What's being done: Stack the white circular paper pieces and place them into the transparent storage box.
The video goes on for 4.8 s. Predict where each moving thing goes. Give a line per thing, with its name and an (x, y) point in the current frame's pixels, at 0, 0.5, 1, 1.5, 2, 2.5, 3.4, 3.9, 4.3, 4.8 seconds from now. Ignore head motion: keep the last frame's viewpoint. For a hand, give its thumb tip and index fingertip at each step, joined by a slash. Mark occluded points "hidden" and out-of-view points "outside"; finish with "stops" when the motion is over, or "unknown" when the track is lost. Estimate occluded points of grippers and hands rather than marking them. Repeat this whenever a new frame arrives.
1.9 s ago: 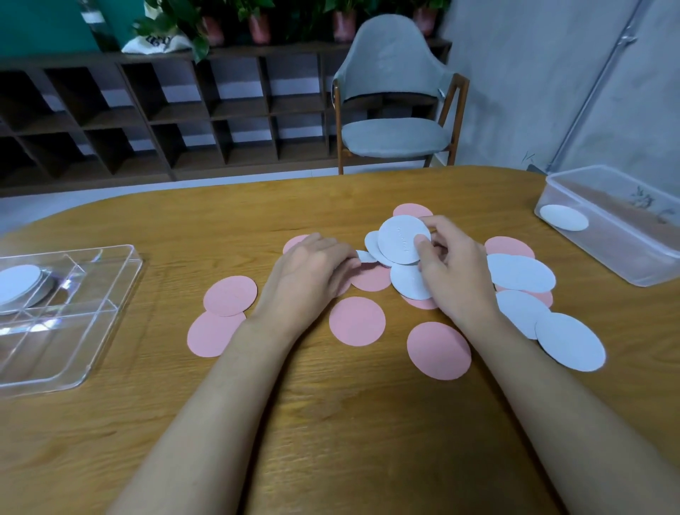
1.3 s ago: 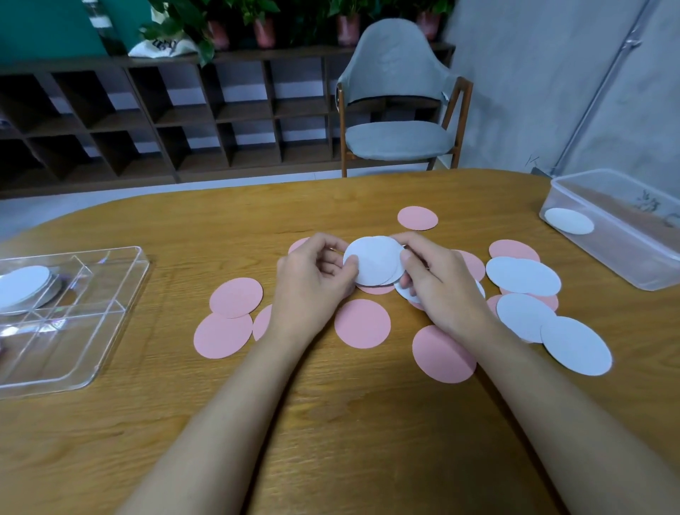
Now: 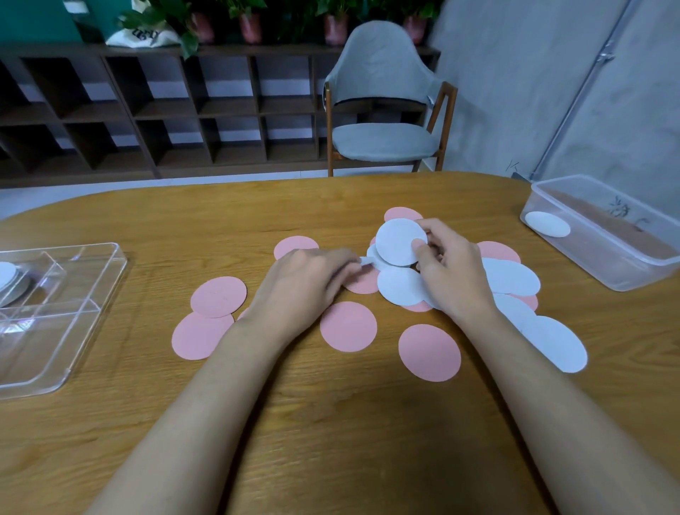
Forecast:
stack of white paper circles: (401, 242) (379, 252) (397, 249) (440, 257) (429, 257) (402, 276) (434, 257) (421, 264) (406, 272) (447, 249)
white paper circle: (401, 286) (401, 286) (401, 286) (414, 289) (409, 284) (404, 277) hidden hidden hidden hidden
white paper circle: (381, 256) (381, 256) (381, 256) (381, 256) (381, 256) (381, 256) (384, 271) (403, 273) (401, 275) hidden
left hand: (356, 262)/(355, 265) (346, 248)/(343, 245) (382, 275)/(368, 238) (403, 296)/(399, 293) (385, 266)/(385, 267) (376, 261)/(378, 268) (389, 280)/(379, 282) (383, 273)/(383, 268) (389, 273)/(376, 275) (430, 327)/(433, 286)
right hand: (421, 240)/(408, 227) (406, 241)/(383, 233) (416, 244)/(402, 224) (457, 252)/(451, 233) (451, 257)/(436, 234) (421, 269)/(405, 250) (451, 256)/(437, 236) (446, 258)/(421, 242) (420, 273)/(406, 249) (464, 247)/(452, 231)

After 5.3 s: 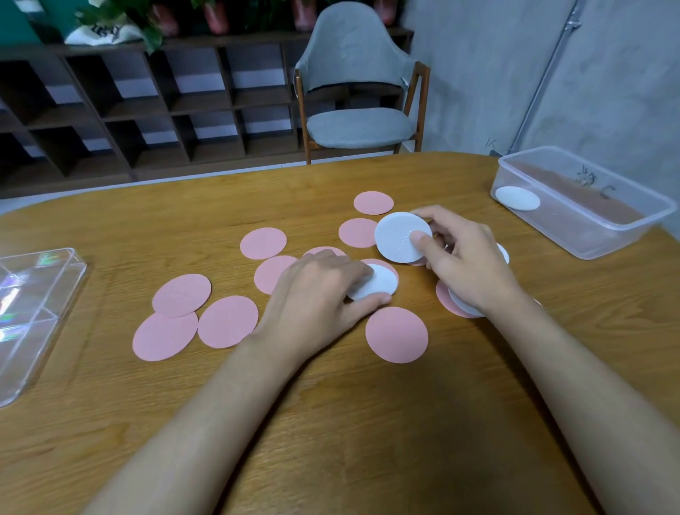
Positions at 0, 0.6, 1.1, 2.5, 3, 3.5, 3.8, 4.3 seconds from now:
stack of white paper circles: (403, 237) (384, 248) (388, 248) (507, 258) (498, 268) (525, 254) (517, 256) (493, 273)
white paper circle: (374, 282) (373, 255) (388, 251) hidden hidden hidden hidden hidden
white paper circle: (532, 310) (532, 310) (532, 310) (499, 276) (500, 273) hidden hidden hidden
white paper circle: (464, 302) (464, 302) (464, 302) (464, 302) (464, 302) (473, 281) stops
left hand: (390, 291)/(368, 280) (342, 246)/(346, 247) (358, 259)/(350, 246) (471, 278)/(469, 271) (482, 287)/(467, 255) (492, 292)/(476, 292) (472, 269)/(468, 270) (469, 280)/(467, 259)
right hand: (418, 232)/(406, 216) (404, 238)/(380, 227) (403, 248)/(387, 219) (534, 258)/(509, 227) (518, 263)/(497, 242) (547, 251)/(531, 234) (539, 255)/(523, 238) (518, 267)/(491, 246)

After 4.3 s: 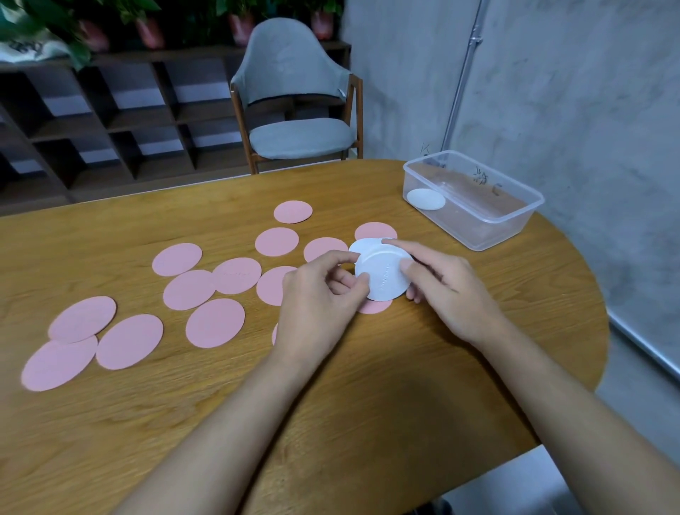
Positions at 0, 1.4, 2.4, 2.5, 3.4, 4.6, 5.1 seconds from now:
stack of white paper circles: (385, 270) (422, 239) (432, 234) (430, 235) (397, 251) (287, 275) outside
white paper circle: (365, 247) (379, 251) hidden hidden hidden hidden hidden
white paper circle: hidden (401, 263) (389, 266) (382, 269) (395, 256) hidden hidden
left hand: (363, 278)/(361, 259) (364, 243)/(371, 240) (403, 275)/(390, 244) (403, 278)/(385, 248) (383, 252)/(375, 226) (267, 275)/(262, 262) outside
right hand: (405, 263)/(381, 245) (435, 242)/(426, 217) (445, 236)/(441, 215) (443, 236)/(437, 214) (424, 244)/(404, 220) (307, 276)/(305, 256) outside

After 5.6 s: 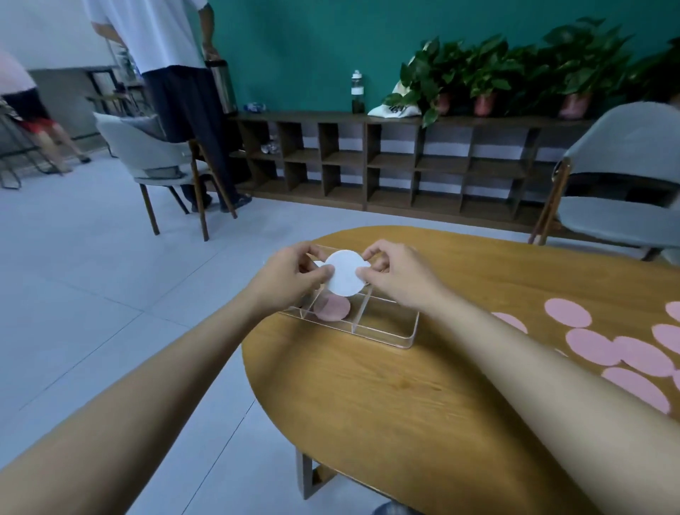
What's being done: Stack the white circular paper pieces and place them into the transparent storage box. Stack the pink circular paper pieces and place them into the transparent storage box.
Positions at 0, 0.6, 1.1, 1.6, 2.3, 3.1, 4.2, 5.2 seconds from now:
stack of white paper circles: (345, 273) (314, 258) (314, 262) (316, 264) stops
pink paper circle: hidden hidden hidden hidden (507, 327) (529, 335) (549, 330) (555, 337)
pink paper circle: (547, 364) (547, 364) (547, 364) (547, 364) (547, 364) (547, 364) (552, 345) hidden
left hand: (332, 268)/(326, 264) (303, 251)/(297, 252) (302, 259)/(297, 266) (337, 254)/(332, 253) (526, 348)/(514, 323) (535, 324)/(536, 327) (534, 332)/(535, 329) (531, 366)/(518, 348)
right hand: (358, 270)/(362, 262) (324, 252)/(326, 246) (325, 254)/(327, 258) (354, 256)/(352, 245) (556, 350)/(546, 320) (560, 342)/(549, 333) (586, 333)/(569, 325) (586, 338)/(578, 326)

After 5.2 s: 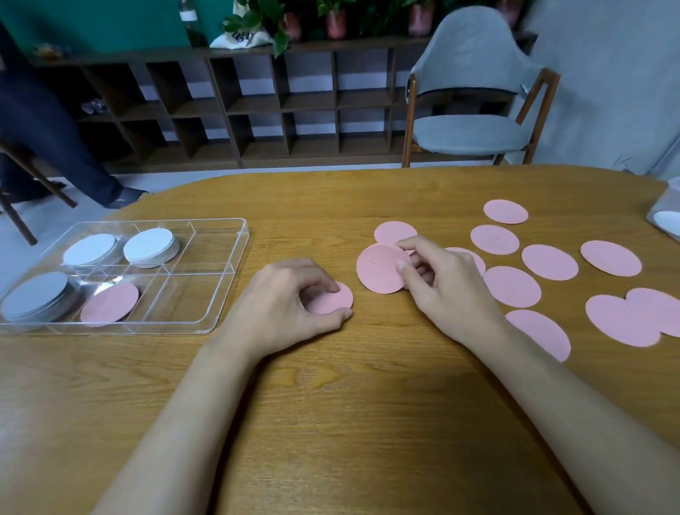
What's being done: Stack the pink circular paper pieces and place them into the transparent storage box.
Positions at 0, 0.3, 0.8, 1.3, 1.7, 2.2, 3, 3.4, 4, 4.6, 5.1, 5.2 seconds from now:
pink paper circle: (384, 268) (379, 267) (365, 281) (462, 259) (496, 260) (473, 269) (468, 268) (476, 264) (467, 270) (460, 268) (478, 261) (478, 261)
pink paper circle: (328, 299) (346, 279) (364, 282) hidden hidden hidden hidden hidden hidden hidden hidden hidden
pink paper circle: (463, 300) (463, 300) (463, 300) (463, 300) (464, 305) (455, 279) (471, 269) hidden hidden hidden hidden hidden
pink paper circle: (415, 261) (415, 261) (415, 261) (415, 261) (415, 261) (415, 261) (415, 261) (426, 272) (450, 270) (456, 268) hidden hidden
pink paper circle: (395, 234) (395, 234) (395, 234) (395, 234) (395, 234) (395, 234) (395, 234) (395, 234) (395, 234) (395, 234) (402, 265) (402, 265)
left hand: (349, 312)/(337, 294) (342, 269)/(347, 274) (356, 275)/(346, 267) (433, 311)/(418, 287) (479, 325)/(455, 296) (436, 273)/(437, 266) (448, 273)/(432, 254) (435, 283)/(424, 275) (433, 268)/(434, 260) (442, 268)/(434, 256) (423, 279)/(407, 251) (421, 277)/(406, 266)
right hand: (400, 263)/(394, 251) (397, 263)/(390, 249) (389, 267)/(368, 262) (479, 257)/(465, 247) (512, 259)/(503, 244) (499, 260)/(476, 258) (487, 264)/(472, 253) (496, 261)/(479, 250) (493, 260)/(465, 254) (484, 265)/(465, 241) (502, 256)/(481, 242) (503, 257)/(480, 242)

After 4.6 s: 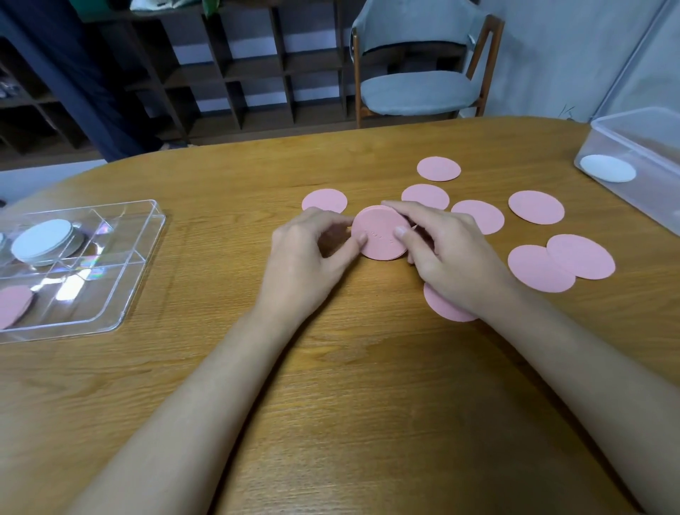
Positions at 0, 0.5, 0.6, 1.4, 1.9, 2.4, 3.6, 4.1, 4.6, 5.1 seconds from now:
pink paper circle: (380, 231) (398, 222) (399, 222) (389, 230) (381, 234) (406, 218) (382, 237) (433, 202) (445, 205) (436, 198)
pink paper circle: (324, 202) (332, 234) (331, 235) (372, 241) (380, 240) hidden hidden hidden hidden hidden
pink paper circle: (452, 298) (452, 298) (452, 298) (452, 298) (452, 298) (457, 295) (382, 243) hidden hidden hidden
pink paper circle: (376, 227) (376, 227) (376, 227) (376, 227) (376, 227) (376, 227) (376, 227) (376, 227) (399, 229) (399, 224)
left hand: (361, 233)/(354, 221) (347, 247)/(331, 219) (344, 245)/(330, 235) (358, 245)/(352, 224) (370, 243)/(361, 233) (433, 316)/(445, 277) (366, 240)/(362, 227) (372, 252)/(366, 231) (401, 249)/(387, 221) (374, 219)/(372, 218)
right hand: (402, 226)/(384, 203) (421, 215)/(400, 202) (422, 215)/(400, 202) (415, 222)/(382, 212) (401, 228)/(388, 195) (427, 212)/(410, 202) (413, 224)/(384, 221) (456, 191)/(440, 187) (468, 193)/(453, 186) (460, 192)/(445, 183)

